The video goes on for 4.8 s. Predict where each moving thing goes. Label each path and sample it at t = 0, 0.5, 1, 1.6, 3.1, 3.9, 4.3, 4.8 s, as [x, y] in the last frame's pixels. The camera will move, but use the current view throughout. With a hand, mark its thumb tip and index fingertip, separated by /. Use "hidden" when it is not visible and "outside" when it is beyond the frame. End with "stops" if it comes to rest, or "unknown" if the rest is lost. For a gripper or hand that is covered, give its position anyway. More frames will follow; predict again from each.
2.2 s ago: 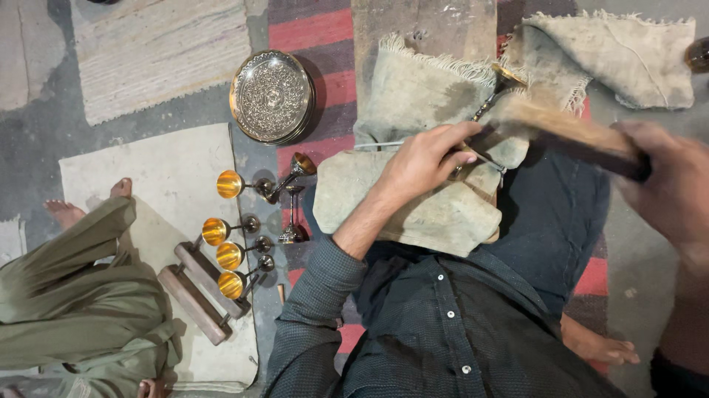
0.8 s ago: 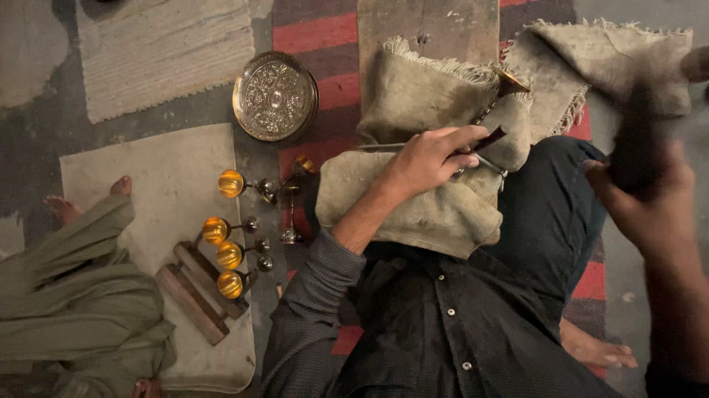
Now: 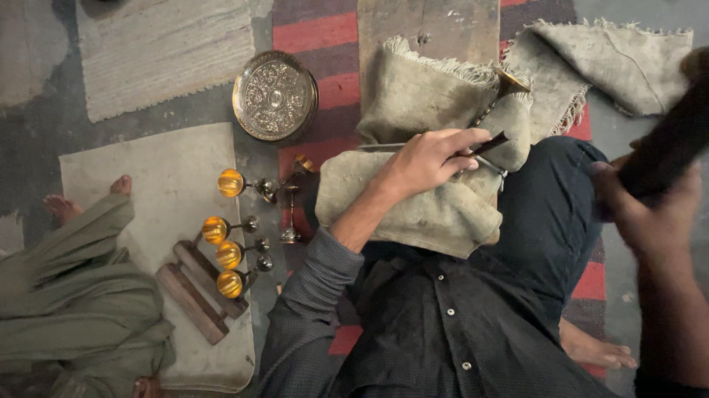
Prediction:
wooden mallet stick: [670, 138] [662, 139] [652, 142] [575, 154] [625, 175] [643, 147] [614, 161] [621, 183]
dark metal chisel: [484, 147] [487, 146] [486, 146] [487, 147] [489, 149] [489, 143] [479, 127] [494, 157]
left hand: [476, 165]/[487, 133] [476, 165]/[491, 132] [475, 166]/[491, 131] [472, 167]/[491, 133] [469, 167]/[494, 141] [476, 164]/[493, 133] [476, 150]/[486, 115] [476, 173]/[502, 146]
right hand: [592, 171]/[623, 174] [582, 179]/[610, 177] [572, 185]/[605, 167] [569, 189]/[595, 168] [572, 203]/[600, 186] [575, 186]/[605, 173] [593, 210]/[634, 188] [553, 224]/[599, 201]

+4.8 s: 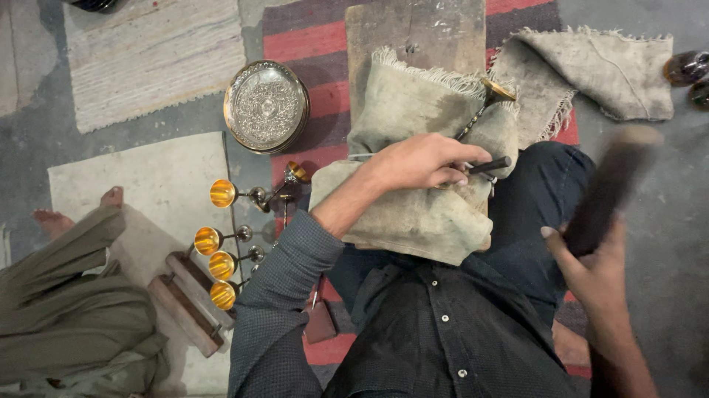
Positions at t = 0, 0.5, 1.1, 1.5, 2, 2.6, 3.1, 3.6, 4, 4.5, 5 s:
wooden mallet stick: [607, 190] [562, 189] [561, 179] [548, 167] [584, 128] [576, 117] [528, 142] [530, 128] [524, 126] [545, 96] [525, 117]
dark metal chisel: [483, 167] [482, 166] [472, 158] [467, 153] [460, 153] [454, 147] [449, 148] [444, 144] [442, 140] [438, 138] [435, 139]
left hand: [466, 183]/[491, 156] [464, 183]/[486, 158] [457, 175]/[478, 147] [450, 172]/[471, 143] [446, 170]/[463, 141] [443, 170]/[456, 141] [440, 170]/[454, 141] [439, 166]/[451, 138] [436, 165]/[446, 137] [435, 162]/[447, 139] [431, 162]/[441, 141]
right hand: [544, 232]/[587, 208] [552, 231]/[582, 186] [564, 220]/[591, 175] [570, 212]/[584, 157] [564, 188]/[581, 128] [567, 178]/[577, 125] [564, 173]/[567, 122] [566, 169]/[564, 106] [566, 166]/[561, 102] [560, 153]/[561, 90] [552, 151]/[562, 86]

